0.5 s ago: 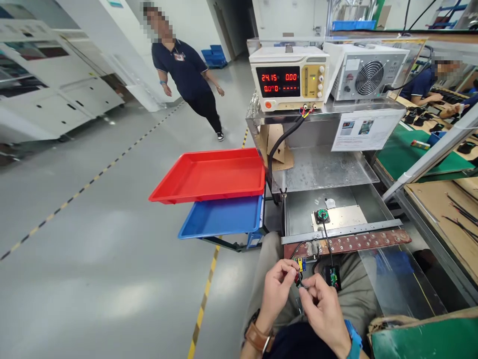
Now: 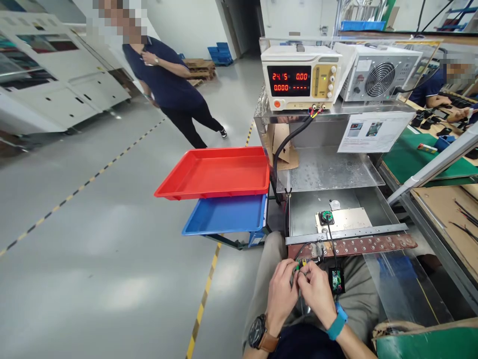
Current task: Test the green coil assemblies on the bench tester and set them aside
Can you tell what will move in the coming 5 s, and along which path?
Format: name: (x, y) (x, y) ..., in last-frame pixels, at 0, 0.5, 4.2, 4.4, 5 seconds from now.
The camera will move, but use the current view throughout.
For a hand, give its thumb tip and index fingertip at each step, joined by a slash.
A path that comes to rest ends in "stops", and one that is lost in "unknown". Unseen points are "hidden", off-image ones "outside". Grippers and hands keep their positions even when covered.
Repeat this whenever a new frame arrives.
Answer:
green coil assembly with cable: (326, 216) (326, 217) (327, 213) (350, 213) (367, 272)
right hand: (300, 273)/(301, 278) (298, 272)/(299, 277) (326, 213)/(331, 213) (344, 215)/(348, 209) (393, 285)/(382, 259)

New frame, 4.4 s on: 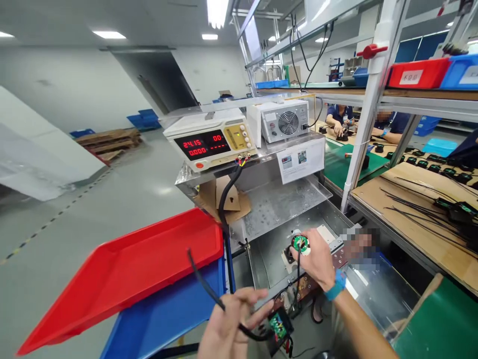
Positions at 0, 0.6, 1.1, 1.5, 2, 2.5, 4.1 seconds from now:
green coil assembly with cable: (300, 243) (337, 294) (340, 293) (342, 293) (344, 296) (343, 298) outside
left hand: (248, 291)/(256, 294) (340, 293)/(331, 287) (350, 296)/(343, 287) (351, 296)/(348, 297) (353, 297)/(347, 298) (362, 302)/(354, 296) (430, 219)/(438, 217)
right hand: (295, 247)/(298, 239) (350, 301)/(335, 278) (357, 302)/(345, 282) (356, 302)/(354, 288) (360, 297)/(351, 283) (372, 306)/(361, 305) unknown

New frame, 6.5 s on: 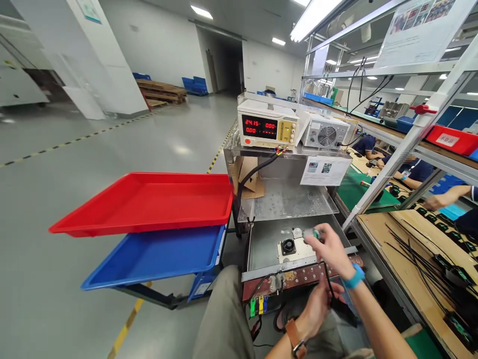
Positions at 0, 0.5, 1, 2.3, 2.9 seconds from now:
green coil assembly with cable: (313, 235) (286, 244) (288, 246) stops
left hand: (321, 276)/(345, 293) (271, 312)/(284, 316) unknown
right hand: (308, 237)/(313, 233) (285, 244)/(292, 239) (286, 241)/(292, 241) (278, 329)/(278, 333) (257, 315)/(258, 321)

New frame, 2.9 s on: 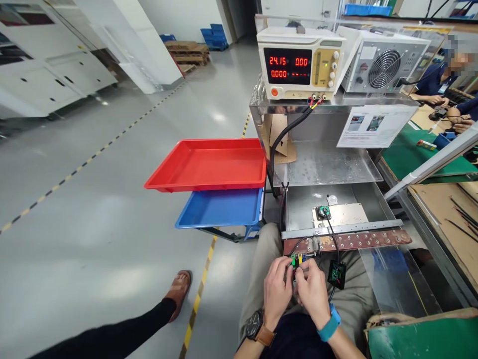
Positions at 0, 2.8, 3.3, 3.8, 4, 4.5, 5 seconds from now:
green coil assembly with cable: (323, 212) (333, 210) (331, 208) outside outside outside outside
pile of coil assemblies: (465, 221) (465, 221) (465, 221) (465, 221) (465, 221) (465, 221) outside
left hand: (289, 267)/(293, 261) (257, 242)/(268, 259) unknown
right hand: (297, 268)/(298, 272) (330, 218)/(329, 214) (327, 201)/(329, 201) outside outside outside outside

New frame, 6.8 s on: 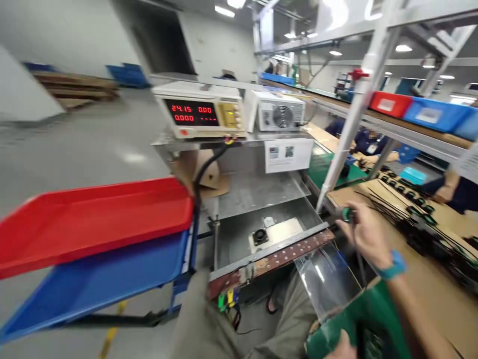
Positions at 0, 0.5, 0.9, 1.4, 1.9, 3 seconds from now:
green coil assembly with cable: (346, 214) (239, 234) (194, 238) (215, 236) (215, 237) (226, 236)
left hand: (321, 314)/(342, 329) (171, 312)/(192, 307) (245, 300)/(237, 319) (226, 289)/(231, 288) (212, 296)/(220, 300) (214, 314)/(222, 300)
right hand: (338, 223)/(341, 206) (254, 240)/(258, 234) (260, 233)/(263, 232) (233, 288)/(235, 303) (226, 310)/(227, 318) (228, 306)/(226, 314)

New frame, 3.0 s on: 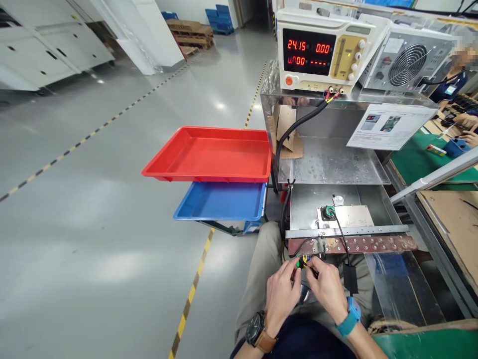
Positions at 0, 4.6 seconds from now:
left hand: (297, 269)/(301, 259) outside

